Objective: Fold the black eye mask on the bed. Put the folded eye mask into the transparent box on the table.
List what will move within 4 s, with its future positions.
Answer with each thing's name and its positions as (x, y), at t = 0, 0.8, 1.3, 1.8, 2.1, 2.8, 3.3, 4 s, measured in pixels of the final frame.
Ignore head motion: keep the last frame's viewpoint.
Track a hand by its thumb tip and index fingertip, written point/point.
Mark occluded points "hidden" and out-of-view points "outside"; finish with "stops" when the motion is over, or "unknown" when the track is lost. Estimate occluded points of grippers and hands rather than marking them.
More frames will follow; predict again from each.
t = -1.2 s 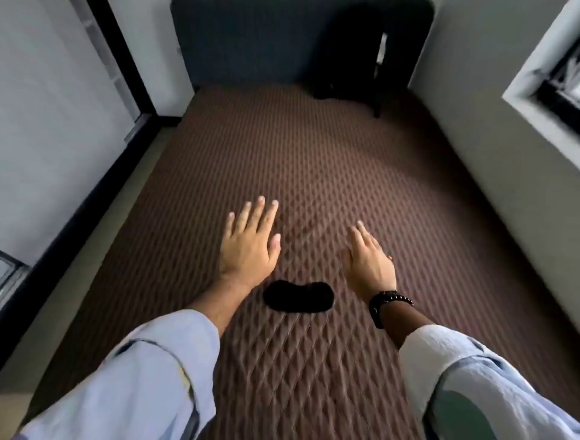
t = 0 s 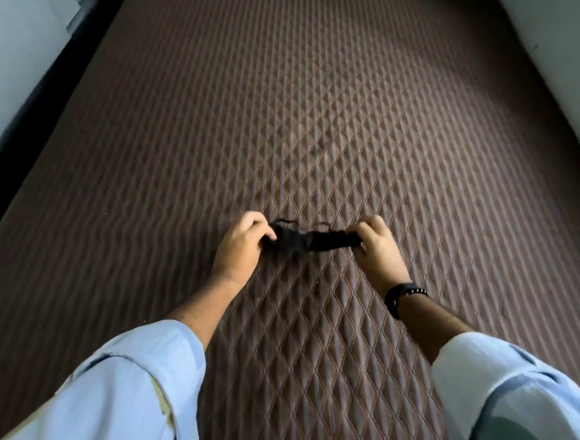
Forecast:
black eye mask: (310, 239) (307, 271) (337, 274) (380, 263) outside hidden hidden hidden
left hand: (251, 245)/(268, 238) (267, 260)/(263, 253) (334, 286)/(334, 270) (360, 262)/(357, 272) outside unknown
right hand: (354, 244)/(351, 232) (345, 275)/(350, 271) (355, 280)/(347, 278) (397, 283)/(401, 282) outside unknown

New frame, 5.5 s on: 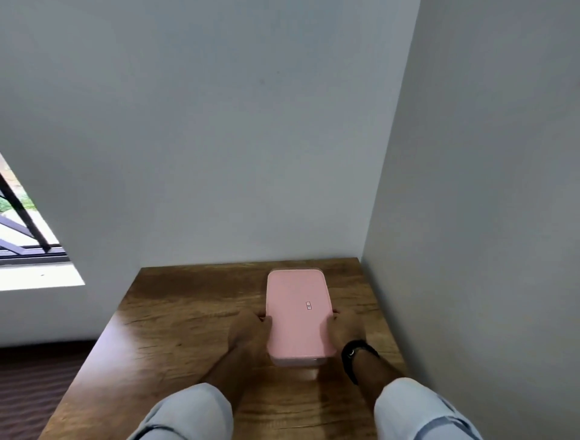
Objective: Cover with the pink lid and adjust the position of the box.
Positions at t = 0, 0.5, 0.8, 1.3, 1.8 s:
transparent plastic box: (300, 361) (300, 360) (302, 363) (306, 373) (304, 366)
left hand: (267, 313)/(267, 309) (269, 312)/(266, 302) (271, 284)/(269, 290) (269, 275)/(271, 273) (268, 307)/(269, 327)
right hand: (335, 314)/(329, 313) (329, 310)/(328, 311) (324, 302)/(323, 309) (327, 271)/(324, 281) (329, 315)/(330, 334)

